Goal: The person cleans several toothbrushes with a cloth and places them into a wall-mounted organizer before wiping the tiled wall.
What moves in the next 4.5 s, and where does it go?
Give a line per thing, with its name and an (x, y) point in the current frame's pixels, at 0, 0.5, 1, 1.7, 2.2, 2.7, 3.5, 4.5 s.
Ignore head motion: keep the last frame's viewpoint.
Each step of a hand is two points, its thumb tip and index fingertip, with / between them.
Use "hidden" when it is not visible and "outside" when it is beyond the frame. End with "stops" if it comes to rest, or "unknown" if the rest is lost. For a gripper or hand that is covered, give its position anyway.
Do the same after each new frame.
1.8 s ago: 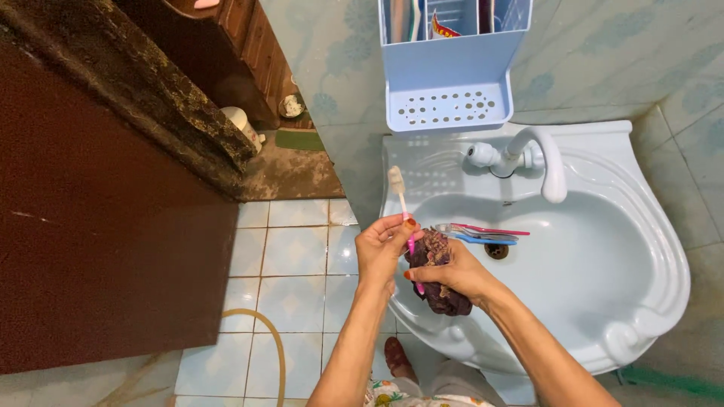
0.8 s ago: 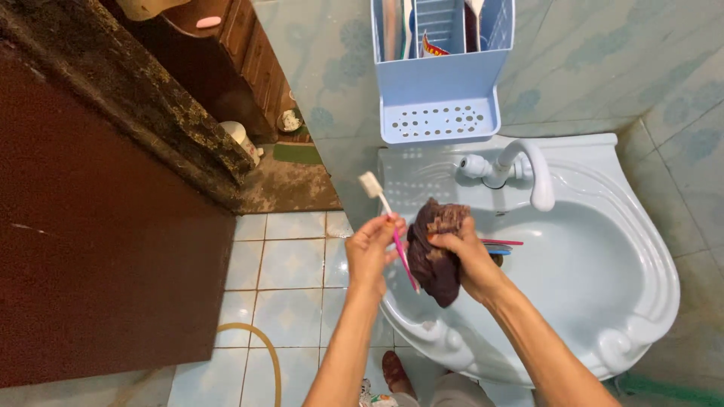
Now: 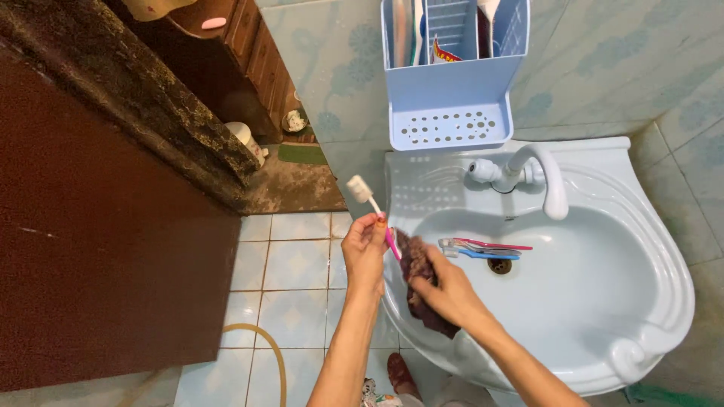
dark purple cloth: (424, 283) (418, 274) (444, 267) (456, 173) (460, 79) (440, 88) (468, 147) (474, 122)
pink and white toothbrush: (382, 222) (377, 227) (383, 212) (404, 120) outside (403, 25) (418, 80) (420, 97)
left hand: (382, 220)/(383, 217) (379, 223)/(374, 222) (385, 207)/(376, 203) (406, 119)/(402, 112) outside (399, 18)/(392, 14) (407, 98)/(393, 86) (413, 103)/(419, 66)
right hand: (416, 280)/(418, 254) (402, 275)/(422, 268) (422, 235)/(421, 233) (421, 127)/(424, 128) (435, 8)/outside (419, 33)/(410, 25) (447, 87)/(439, 83) (460, 104)/(441, 54)

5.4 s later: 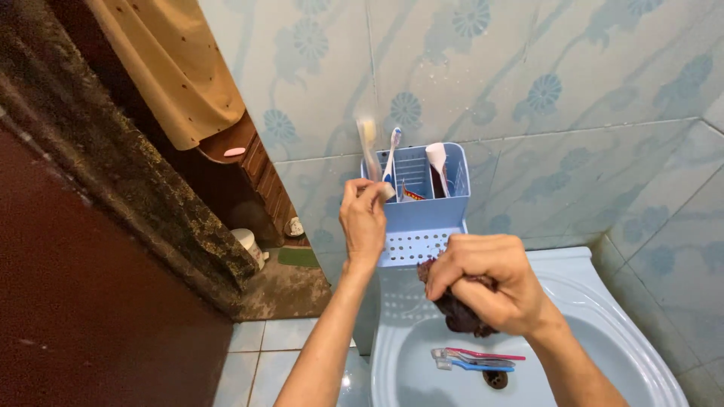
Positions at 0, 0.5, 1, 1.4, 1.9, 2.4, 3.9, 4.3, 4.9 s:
dark purple cloth: (460, 303) (447, 263) (411, 212) (405, 212) (430, 275) (437, 367) outside (540, 392) (521, 374)
pink and white toothbrush: (385, 194) (383, 173) (375, 169) (365, 167) (362, 155) stops
left hand: (380, 193)/(384, 182) (375, 168)/(374, 165) (374, 176)/(368, 170) (370, 178)/(367, 168) (419, 276)/(416, 257) (405, 335)/(409, 349) (514, 405)/(507, 382) (477, 360)/(476, 359) (465, 331)/(466, 343)
right hand: (459, 283)/(442, 291) (442, 218)/(426, 216) (395, 163)/(392, 154) (388, 161)/(388, 158) (441, 228)/(427, 225) (496, 335)/(494, 333) (537, 397)/(522, 371) (534, 358)/(527, 358) (518, 335)/(510, 345)

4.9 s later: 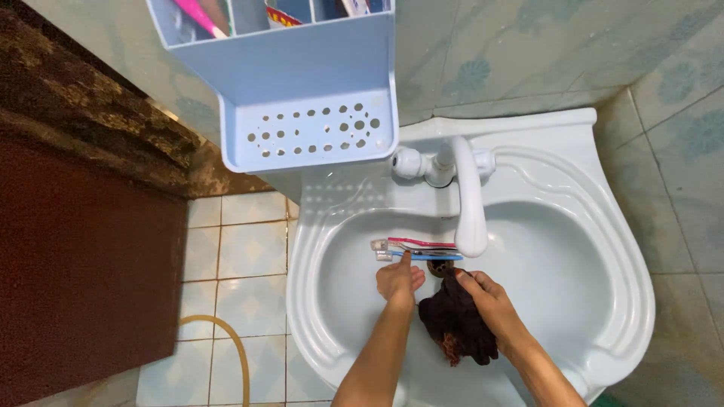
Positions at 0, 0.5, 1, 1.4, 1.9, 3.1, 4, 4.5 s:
dark purple cloth: (457, 321) (471, 326) (426, 328) (393, 327) (397, 322) outside outside (378, 402)
blue toothbrush with clear cap: (421, 257) (407, 277) (371, 302) (383, 324) (380, 374) (394, 386) (364, 396) (350, 374)
left hand: (407, 252)/(408, 264) (404, 268)/(399, 273) (378, 310)/(368, 297) (385, 340)/(381, 329) (389, 344)/(396, 339) (339, 359)/(362, 327) (318, 357)/(311, 301) (342, 361)/(299, 293)
right hand: (462, 274)/(452, 282) (479, 277)/(471, 290) (434, 298)/(432, 270) (409, 295)/(400, 283) (406, 294)/(401, 283) (367, 343)/(364, 355) (356, 390)/(347, 353) (363, 364)/(348, 349)

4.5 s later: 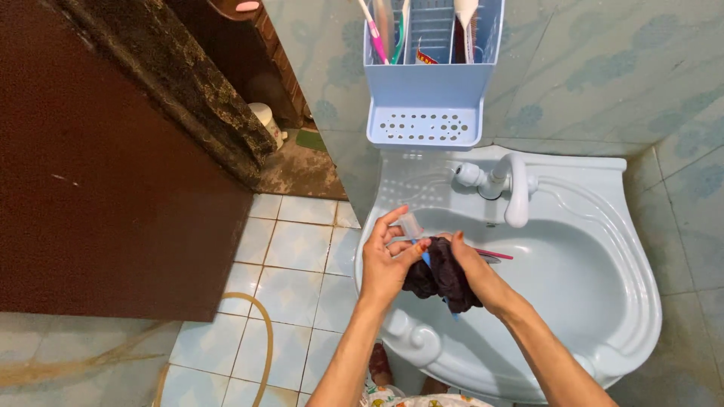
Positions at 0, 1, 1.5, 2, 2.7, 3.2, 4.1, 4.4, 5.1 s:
dark purple cloth: (443, 276) (433, 305) (423, 286) (423, 301) (419, 286) (422, 293) (423, 276) stops
blue toothbrush with clear cap: (428, 260) (393, 243) (415, 270) (403, 247) (420, 262) (395, 234) (409, 258) (394, 230) (396, 221)
left hand: (427, 245)/(406, 208) (375, 225)/(376, 222) (407, 242)/(407, 233) (394, 228)/(394, 222) (406, 229)/(415, 223) (382, 217)/(389, 209) (408, 229)/(394, 210) (393, 212)/(375, 199) (404, 228)/(390, 211)
right hand: (441, 245)/(425, 250) (426, 273)/(427, 290) (412, 254)/(401, 257) (412, 269)/(417, 281) (419, 234)/(407, 252) (411, 257)/(408, 269) (402, 250)/(409, 255) (402, 259)/(414, 267) (407, 253)/(412, 260)

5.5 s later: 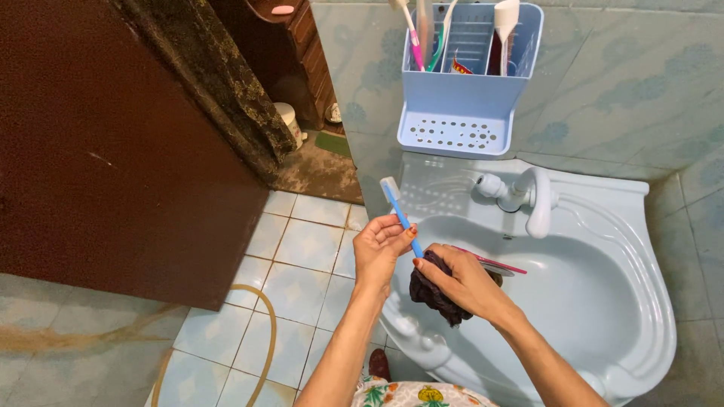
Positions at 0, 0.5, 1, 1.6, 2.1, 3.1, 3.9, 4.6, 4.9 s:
dark purple cloth: (437, 291) (431, 298) (431, 300) (444, 244) (451, 257) (468, 199) (441, 102) (451, 139) (453, 201)
blue toothbrush with clear cap: (406, 225) (405, 223) (401, 227) (425, 251) (426, 258) (430, 166) (424, 39) (421, 67) (405, 56)
left hand: (411, 229)/(404, 219) (404, 225)/(403, 212) (409, 230)/(398, 207) (427, 251)/(422, 223) (431, 261)/(425, 232) (434, 161)/(429, 146) (421, 32)/(416, 15) (417, 60)/(411, 33) (430, 150)/(431, 144)
right hand: (420, 263)/(427, 272) (417, 263)/(425, 277) (418, 271)/(421, 279) (439, 226)/(447, 215) (439, 238)/(437, 233) (445, 171)/(447, 162) (440, 76)/(432, 6) (453, 108)/(454, 61) (444, 170)/(445, 146)

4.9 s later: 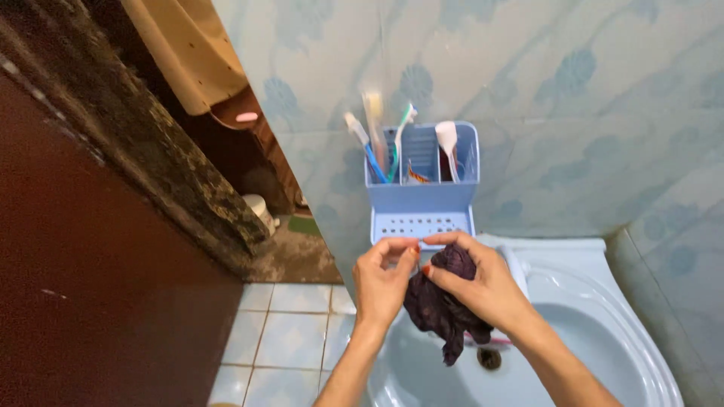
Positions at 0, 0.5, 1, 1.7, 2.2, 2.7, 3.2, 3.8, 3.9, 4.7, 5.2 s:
dark purple cloth: (446, 303) (480, 388) (497, 389) (480, 360) (482, 355) (483, 381) (480, 349) (475, 319) (477, 319) (454, 346) (471, 332)
gray-purple toothbrush with clear cap: (468, 337) (468, 337) (468, 337) (468, 337) (462, 329) (453, 342) (439, 345) (448, 346) (449, 345) (438, 357) (463, 329)
left hand: (413, 250)/(413, 243) (455, 348)/(456, 351) (471, 357)/(465, 364) (462, 351)/(454, 349) (457, 353)/(448, 350) (456, 345)/(459, 344) (437, 346)/(433, 334) (449, 343)/(451, 368) (447, 343)/(449, 367) (437, 325)/(440, 360) (454, 354)/(463, 363)
right hand: (431, 273)/(427, 247) (466, 355)/(467, 343) (488, 364)/(482, 356) (472, 354)/(476, 328) (467, 345)/(472, 332) (466, 365)/(466, 362) (500, 328)/(481, 312) (473, 298)/(472, 299) (479, 296)/(473, 302) (451, 317)/(439, 316) (480, 294)/(466, 305)

